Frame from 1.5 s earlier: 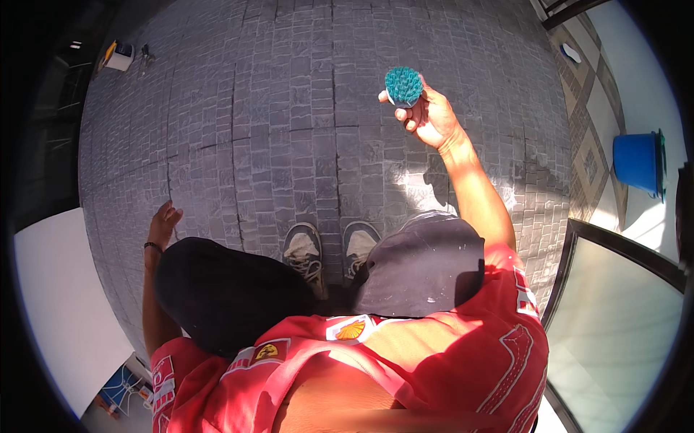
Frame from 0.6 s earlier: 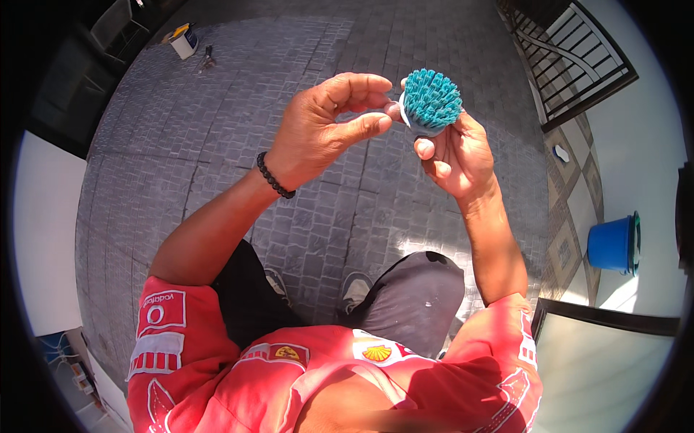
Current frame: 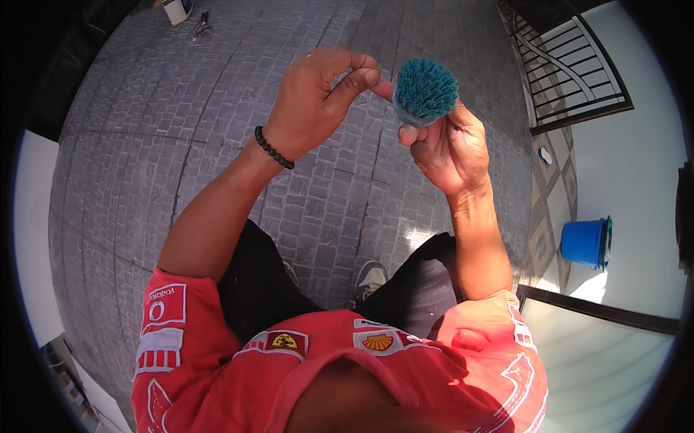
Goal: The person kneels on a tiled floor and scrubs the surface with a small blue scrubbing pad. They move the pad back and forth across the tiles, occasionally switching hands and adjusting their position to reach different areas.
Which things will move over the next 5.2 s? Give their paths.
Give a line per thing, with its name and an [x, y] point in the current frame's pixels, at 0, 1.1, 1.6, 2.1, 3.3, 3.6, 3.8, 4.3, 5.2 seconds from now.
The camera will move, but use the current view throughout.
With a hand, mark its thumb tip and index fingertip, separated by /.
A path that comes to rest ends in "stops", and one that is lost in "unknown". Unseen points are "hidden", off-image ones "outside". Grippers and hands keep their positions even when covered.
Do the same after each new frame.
round blue scrub brush with teal bristles: [424, 92] [422, 85] [407, 83] [402, 104] [390, 203] [445, 215] [420, 210] [442, 227] [476, 253]
left hand: [377, 79]/[376, 73] [372, 60]/[360, 78] [402, 101]/[397, 64] [317, 58]/[315, 46] [217, 144]/[213, 139] [196, 141]/[193, 135] [196, 150]/[191, 148] [196, 148]/[188, 147] [192, 146]/[188, 145]
right hand: [460, 82]/[410, 72] [476, 84]/[416, 60] [457, 84]/[405, 61] [435, 89]/[423, 59] [383, 209]/[394, 196] [442, 217]/[450, 213] [416, 216]/[427, 207] [406, 212]/[405, 213] [468, 249]/[478, 246]

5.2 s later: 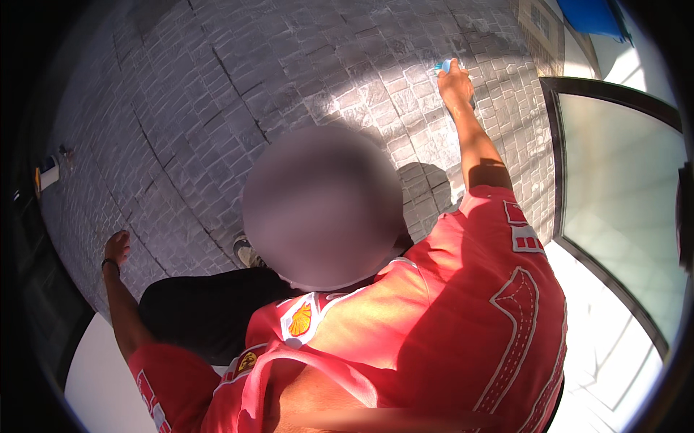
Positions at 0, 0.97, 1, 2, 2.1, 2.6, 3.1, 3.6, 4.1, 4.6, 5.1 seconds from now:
round blue scrub brush with teal bristles: [447, 67] [460, 107] [473, 107] [238, 105] [249, 96] [254, 98] [254, 99] [246, 114] [218, 125] [214, 149] [190, 165]
left hand: [125, 231]/[126, 230] [121, 221]/[122, 219] [124, 226]/[124, 225] [100, 251]/[100, 250] [104, 245]/[104, 244] [125, 257]/[124, 257] [145, 216]/[135, 225] stops
right hand: [432, 68]/[445, 56] [444, 116]/[456, 106] [466, 106]/[483, 102] [249, 121]/[226, 117] [264, 108]/[238, 109] [253, 65]/[252, 65] [285, 107]/[260, 100] [249, 118]/[267, 102] [223, 135]/[228, 118] [229, 146]/[229, 129] [199, 172]/[195, 158]

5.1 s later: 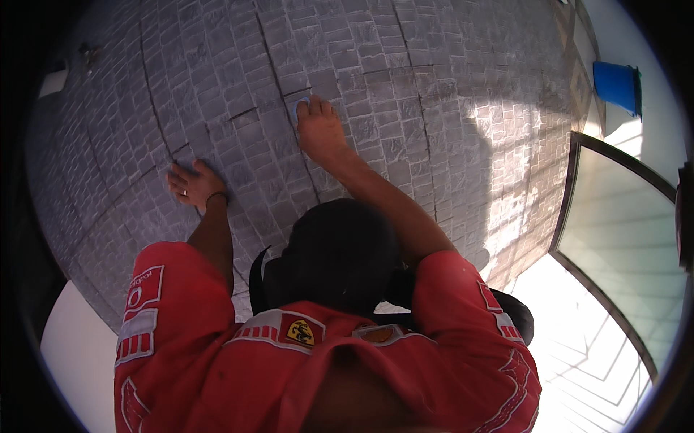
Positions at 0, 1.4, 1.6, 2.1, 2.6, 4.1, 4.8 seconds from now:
round blue scrub brush with teal bristles: [309, 108] [414, 100] [301, 148] [320, 139] [323, 133] [404, 124] [295, 117]
right hand: [310, 120]/[315, 103] [401, 102]/[414, 98] [301, 159]/[307, 142] [309, 154]/[317, 139] [316, 145]/[327, 131] [398, 125]/[412, 123] [300, 124]/[310, 112]

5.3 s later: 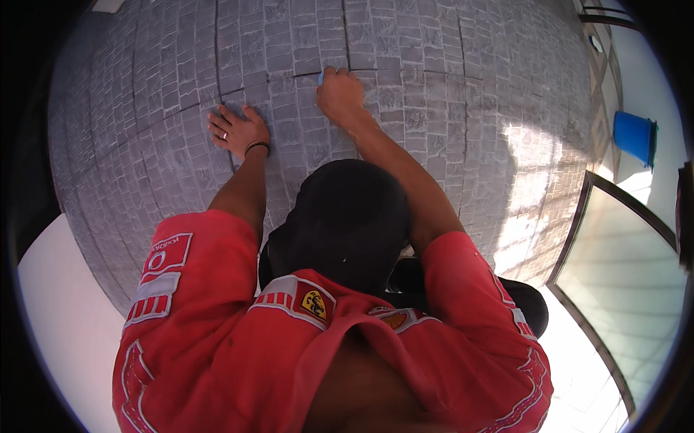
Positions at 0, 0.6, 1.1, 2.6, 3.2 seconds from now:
round blue scrub brush with teal bristles: [325, 79] [340, 138] [375, 140] [342, 137] [342, 142]
right hand: [325, 89]/[337, 79] [341, 146]/[349, 130] [375, 147]/[387, 138] [334, 148]/[345, 134] [338, 150]/[347, 139]

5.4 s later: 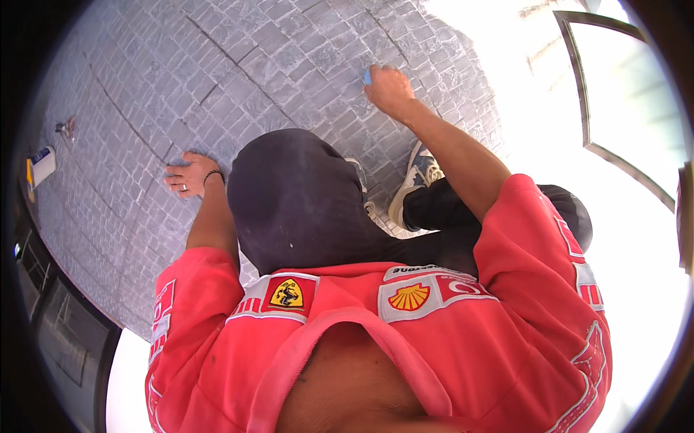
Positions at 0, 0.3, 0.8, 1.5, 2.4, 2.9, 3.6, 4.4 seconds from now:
round blue scrub brush with teal bristles: [371, 77] [390, 61] [368, 79] [418, 68] [464, 45] [486, 63] [456, 52] [398, 88]
right hand: [383, 76]/[391, 70] [376, 74]/[390, 66] [370, 88]/[378, 80] [429, 78]/[420, 64] [461, 55]/[471, 43] [482, 61]/[493, 54] [448, 60]/[459, 46] [403, 97]/[392, 77]

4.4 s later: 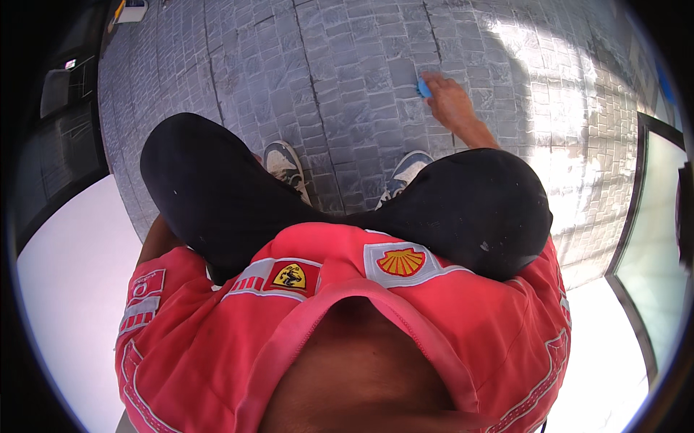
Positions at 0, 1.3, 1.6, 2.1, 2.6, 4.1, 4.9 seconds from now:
round blue scrub brush with teal bristles: [426, 88] [325, 114] [338, 104] [432, 87] [427, 85] [334, 90] [454, 94]
left hand: [243, 154]/[245, 153] [194, 55]/[195, 51] [195, 60]/[196, 56] [192, 59]/[194, 56] [182, 58]/[185, 54] [171, 59]/[175, 55] [179, 63]/[180, 63]
right hand: [429, 99]/[425, 74] [337, 134]/[314, 115] [347, 117]/[330, 102] [433, 93]/[441, 81] [434, 97]/[424, 76] [340, 98]/[333, 81] [439, 97]/[455, 80]

